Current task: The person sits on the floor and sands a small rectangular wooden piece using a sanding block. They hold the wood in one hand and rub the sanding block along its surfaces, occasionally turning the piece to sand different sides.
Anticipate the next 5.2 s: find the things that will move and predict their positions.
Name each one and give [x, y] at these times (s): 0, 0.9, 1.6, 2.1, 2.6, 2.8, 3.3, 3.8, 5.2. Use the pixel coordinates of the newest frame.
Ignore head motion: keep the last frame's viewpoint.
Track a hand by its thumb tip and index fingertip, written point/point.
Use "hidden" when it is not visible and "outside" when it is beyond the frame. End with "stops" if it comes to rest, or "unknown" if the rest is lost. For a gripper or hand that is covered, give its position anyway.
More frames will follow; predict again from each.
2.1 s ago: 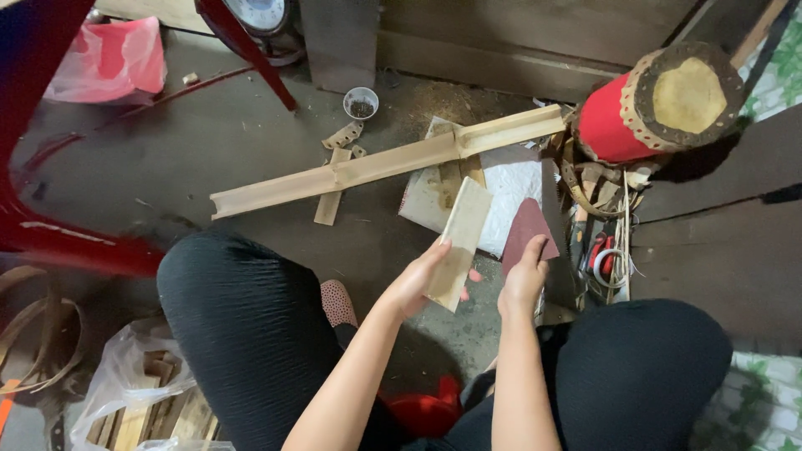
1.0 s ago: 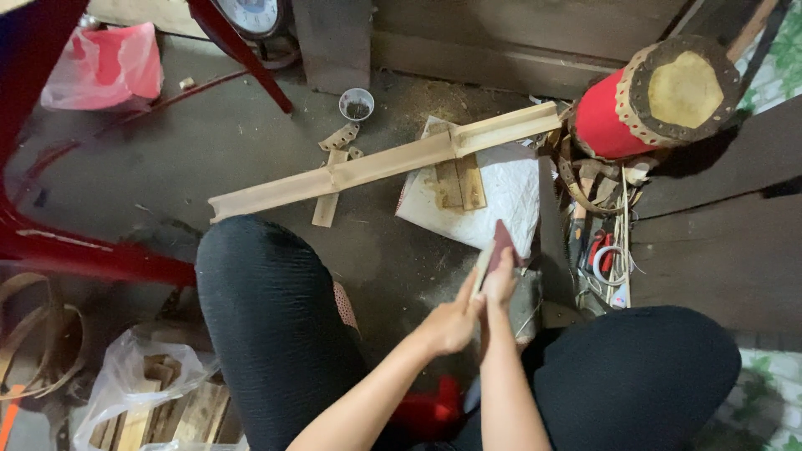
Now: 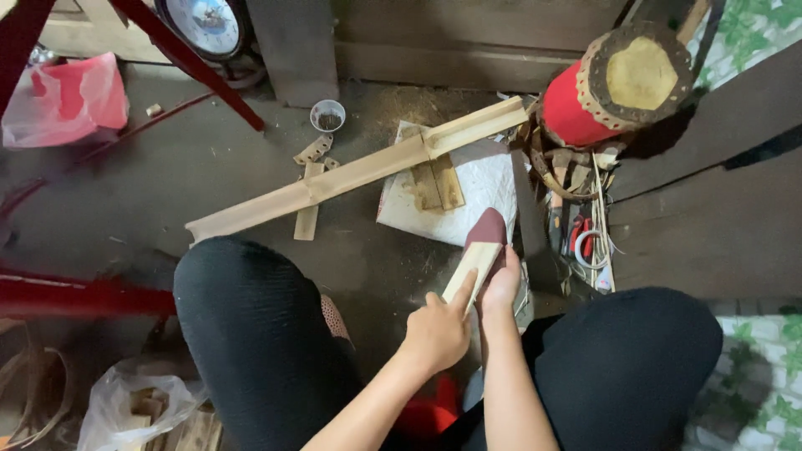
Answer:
small pale rectangular wooden slat: [466, 281] [461, 281] [457, 277] [433, 260] [438, 262] [459, 280] [441, 264] [445, 269] [455, 265]
maroon sandpaper sheet: [489, 236] [469, 239] [472, 233] [468, 245] [472, 240] [472, 232] [472, 242] [471, 233] [473, 233]
left hand: [468, 319]/[472, 274] [442, 318]/[470, 274] [441, 313]/[466, 270] [426, 293]/[439, 248] [425, 297]/[444, 252] [439, 324]/[468, 269] [425, 301]/[443, 255] [435, 310]/[449, 264] [441, 306]/[458, 258]
right hand: [502, 242]/[492, 241] [490, 242]/[480, 236] [486, 237]/[474, 230] [483, 244]/[466, 226] [485, 244]/[469, 228] [487, 241]/[471, 230] [487, 246]/[472, 231] [490, 242]/[477, 235] [486, 243]/[476, 243]

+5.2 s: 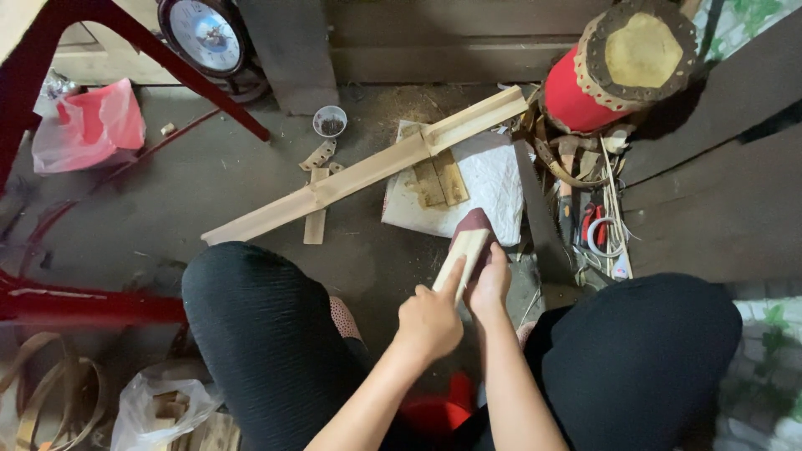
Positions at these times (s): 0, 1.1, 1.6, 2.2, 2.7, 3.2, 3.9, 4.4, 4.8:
small pale rectangular wooden slat: [456, 268] [461, 272] [462, 273] [460, 273] [461, 274] [470, 281] [448, 269] [468, 280] [453, 272]
maroon sandpaper sheet: [477, 233] [479, 225] [481, 229] [481, 227] [481, 227] [486, 228] [480, 235] [497, 231] [487, 232]
left hand: [444, 310]/[460, 261] [447, 315]/[465, 264] [445, 311]/[462, 263] [444, 314]/[463, 263] [448, 313]/[463, 263] [458, 326]/[475, 271] [447, 307]/[452, 257] [450, 325]/[471, 270] [444, 316]/[457, 260]
right hand: [491, 243]/[481, 243] [494, 239]/[488, 241] [492, 235]/[486, 237] [495, 235]/[488, 238] [491, 233]/[486, 237] [506, 240]/[497, 243] [495, 236]/[472, 239] [511, 235]/[492, 240] [492, 232]/[482, 234]

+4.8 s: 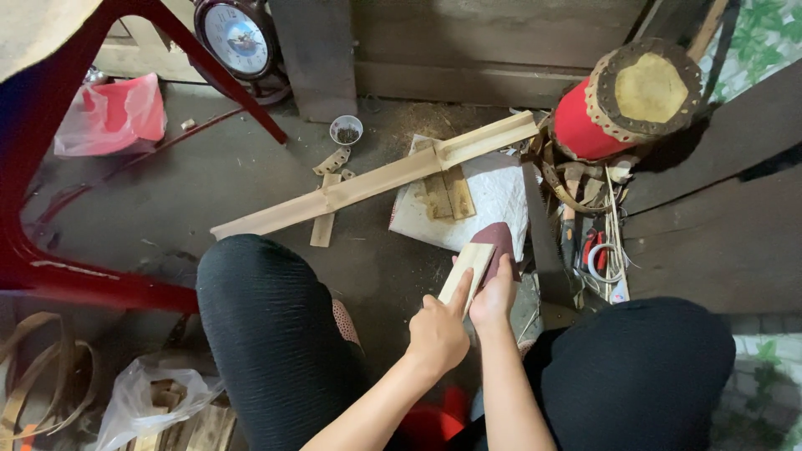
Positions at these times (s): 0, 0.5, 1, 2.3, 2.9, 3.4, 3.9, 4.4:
small pale rectangular wooden slat: [462, 282] [470, 288] [460, 274] [489, 292] [490, 282] [490, 291] [492, 276] [498, 288]
maroon sandpaper sheet: [496, 247] [486, 243] [481, 235] [513, 238] [519, 242] [534, 242] [518, 247] [516, 251]
left hand: [450, 324]/[466, 271] [470, 326]/[474, 279] [459, 311]/[464, 266] [491, 335]/[496, 281] [482, 326]/[492, 273] [478, 282]/[501, 299] [488, 292]/[489, 275] [494, 306]/[498, 287]
right hand: [501, 247]/[491, 248] [503, 252]/[480, 243] [492, 246]/[469, 242] [525, 247]/[514, 245] [526, 251]/[507, 247] [540, 252]/[528, 257] [517, 257]/[499, 270] [516, 257]/[502, 267]

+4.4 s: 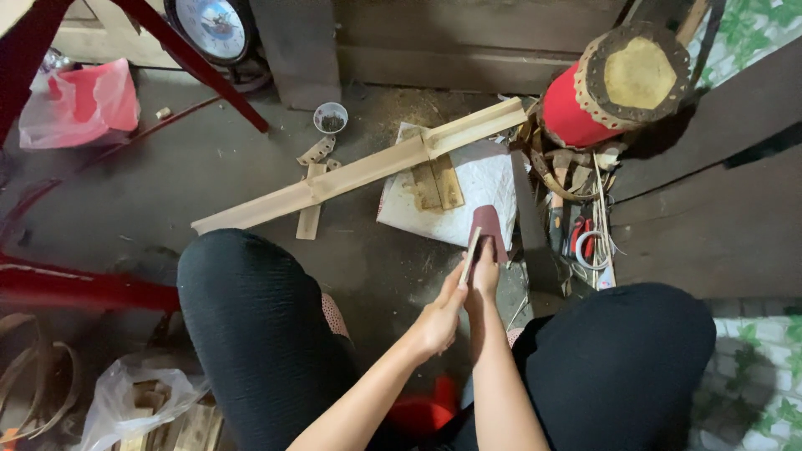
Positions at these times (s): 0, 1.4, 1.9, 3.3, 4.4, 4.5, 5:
small pale rectangular wooden slat: [465, 269] [458, 268] [453, 267] [457, 265] [437, 264] [449, 266] [445, 257]
left hand: [460, 286]/[466, 268] [456, 279]/[458, 267] [455, 277]/[453, 264] [467, 281]/[465, 260] [453, 278]/[443, 254] [463, 284]/[454, 259] [431, 247]/[463, 257]
right hand: [487, 239]/[474, 250] [477, 238]/[473, 252] [474, 240]/[460, 253] [489, 233]/[484, 247] [478, 237]/[480, 246] [491, 233]/[491, 239] [514, 238]/[508, 245]

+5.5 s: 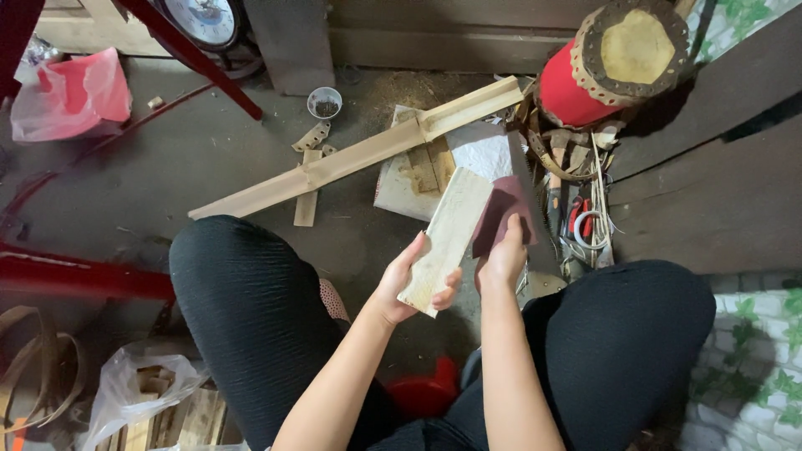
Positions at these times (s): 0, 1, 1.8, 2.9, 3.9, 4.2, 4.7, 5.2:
small pale rectangular wooden slat: [446, 242] [467, 243] [444, 250] [456, 254] [455, 254] [463, 248] [452, 244] [445, 241]
maroon sandpaper sheet: [505, 213] [497, 211] [483, 232] [509, 213] [508, 214] [498, 220] [480, 220] [479, 214]
left hand: [422, 232]/[463, 249] [465, 263]/[468, 238] [444, 241]/[459, 228] [444, 242]/[471, 252] [447, 236]/[471, 251] [457, 258]/[466, 243] [450, 263]/[454, 244] [449, 259]/[449, 239]
right hand: [517, 221]/[511, 227] [488, 215]/[484, 225] [497, 230]/[486, 233] [515, 217]/[506, 217] [513, 217]/[504, 216] [505, 229]/[498, 233] [475, 225]/[472, 235] [478, 216]/[472, 226]

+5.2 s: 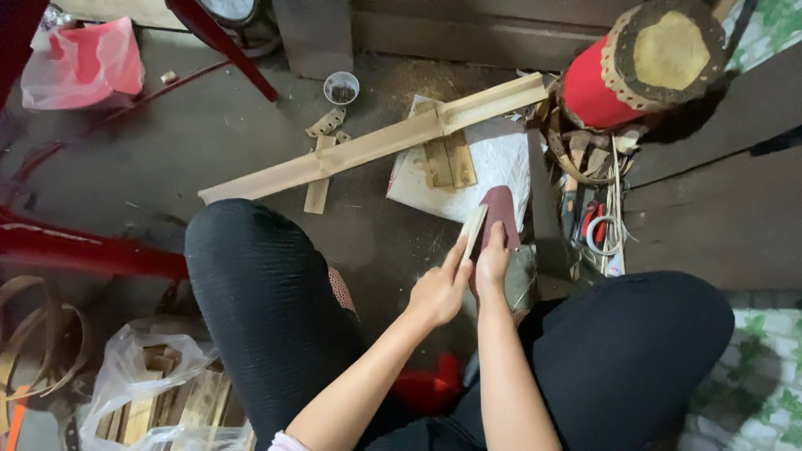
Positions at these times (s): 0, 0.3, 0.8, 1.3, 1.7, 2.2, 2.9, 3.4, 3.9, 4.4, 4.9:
small pale rectangular wooden slat: [467, 246] [473, 251] [469, 251] [484, 251] [485, 253] [473, 239] [474, 247] [457, 251] [458, 248] [468, 252] [473, 256]
maroon sandpaper sheet: [499, 217] [502, 216] [502, 216] [504, 213] [511, 212] [505, 213] [513, 212] [500, 211] [500, 208] [524, 216] [515, 207]
left hand: [471, 264]/[471, 243] [476, 270]/[476, 245] [476, 271]/[473, 244] [482, 274]/[482, 247] [486, 277]/[484, 249] [481, 265]/[479, 238] [481, 269]/[477, 243] [471, 272]/[465, 243] [475, 274]/[472, 243] [464, 240]/[474, 230] [467, 250]/[476, 238]
right hand: [498, 220]/[489, 229] [497, 216]/[493, 228] [500, 221]/[494, 229] [506, 222]/[499, 227] [510, 221]/[501, 229] [498, 220]/[494, 228] [511, 217]/[502, 228] [497, 214]/[499, 218] [494, 217]/[489, 234] [535, 216]/[525, 219] [508, 214]/[511, 214]

